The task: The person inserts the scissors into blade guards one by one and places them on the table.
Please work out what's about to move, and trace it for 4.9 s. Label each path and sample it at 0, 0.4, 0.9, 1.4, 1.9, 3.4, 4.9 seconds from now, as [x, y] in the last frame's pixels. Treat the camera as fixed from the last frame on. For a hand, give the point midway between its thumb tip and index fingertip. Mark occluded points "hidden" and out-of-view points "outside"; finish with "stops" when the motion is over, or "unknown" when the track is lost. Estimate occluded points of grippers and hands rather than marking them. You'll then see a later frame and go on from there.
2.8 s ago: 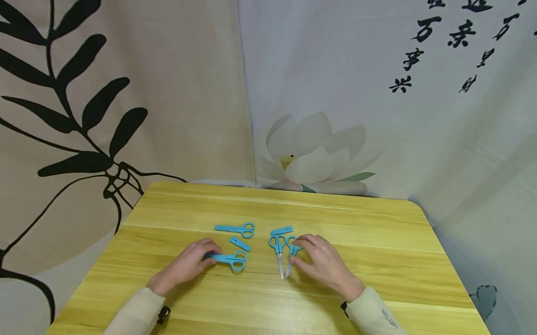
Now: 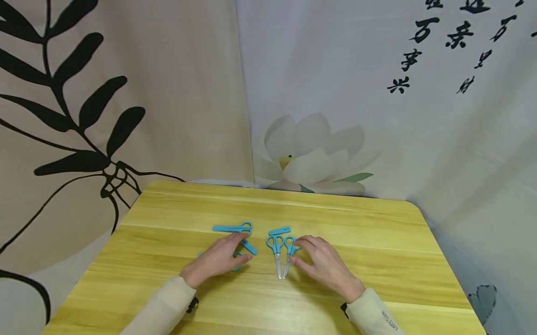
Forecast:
blue-handled scissors: [289, 254] [289, 254] [289, 254] [290, 258] [297, 262] [317, 263] [316, 265]
blue blade guard: [249, 248] [263, 253] [258, 262] [257, 263] [257, 263] [265, 270] [267, 274]
left hand: [245, 244] [258, 252] [262, 259] [249, 250] [255, 257] [269, 263] [267, 274]
right hand: [287, 252] [291, 251] [290, 254] [288, 262] [291, 263] [313, 265] [311, 267]

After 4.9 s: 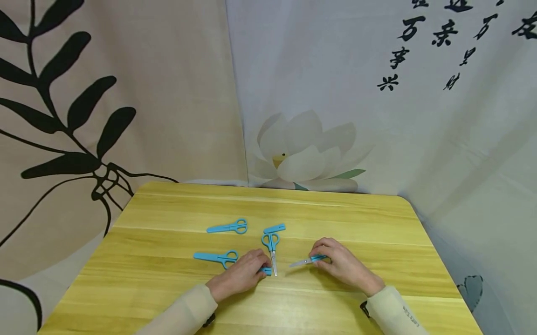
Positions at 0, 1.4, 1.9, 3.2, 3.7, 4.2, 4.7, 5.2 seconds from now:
blue-handled scissors: [312, 260] [298, 259] [296, 259] [291, 257] [288, 258] stops
blue blade guard: [264, 271] [261, 263] [262, 262] [265, 258] stops
left hand: [264, 271] [261, 263] [263, 263] [265, 258] stops
right hand: [307, 262] [294, 260] [292, 261] [284, 260] [281, 260] stops

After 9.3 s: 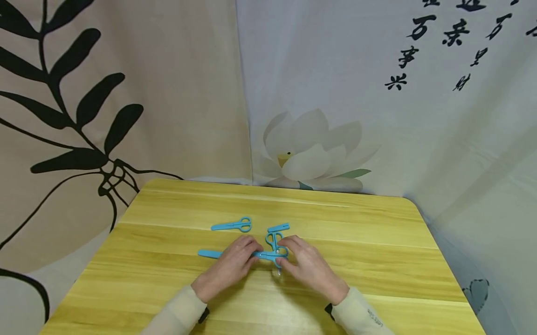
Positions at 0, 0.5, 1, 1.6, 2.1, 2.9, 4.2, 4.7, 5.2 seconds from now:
blue-handled scissors: [273, 256] [243, 243] [237, 239] stops
blue blade guard: [258, 254] [229, 241] [224, 238] [222, 239] stops
blue-handled scissors: [275, 247] [275, 247] [275, 247] [275, 247] [275, 247] [274, 249] [277, 251] [289, 252] [310, 253]
left hand: [257, 255] [228, 242] [224, 238] [222, 239] [221, 239] [220, 235] [228, 242] [250, 238] [275, 226]
right hand: [272, 252] [286, 247] [289, 247] unknown

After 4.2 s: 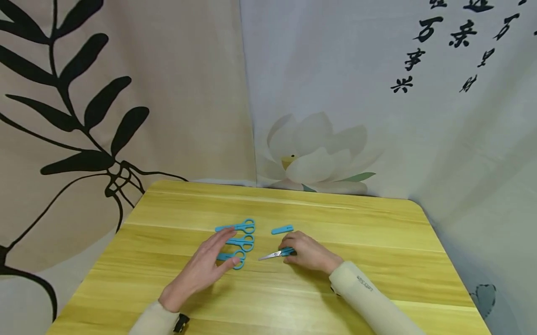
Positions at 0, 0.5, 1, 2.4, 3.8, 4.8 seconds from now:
blue-handled scissors: [282, 253] [293, 255] [314, 255] [321, 255] [320, 244] [308, 247]
blue blade guard: [283, 230] [283, 230] [283, 230] [285, 229] [281, 238] [275, 246]
left hand: [233, 243] [255, 240] [280, 228] [282, 229] [278, 238] [272, 246]
right hand: [276, 256] [287, 257] [310, 256] [318, 256] [315, 246] [303, 250]

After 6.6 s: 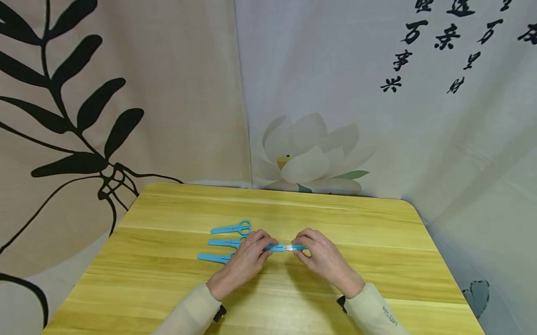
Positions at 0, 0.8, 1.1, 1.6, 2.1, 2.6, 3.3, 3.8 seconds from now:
blue-handled scissors: [294, 248] [293, 246] [292, 245] [289, 248] [289, 248] [288, 248] [285, 250] [278, 254]
blue blade guard: [274, 248] [274, 246] [274, 245] [273, 247] [273, 247] [273, 248] [272, 250] [263, 254]
left hand: [271, 249] [270, 247] [270, 246] [270, 248] [270, 248] [271, 249] [271, 251] [262, 256]
right hand: [288, 250] [286, 248] [285, 247] [283, 249] [282, 250] [281, 250] [278, 251] [273, 252]

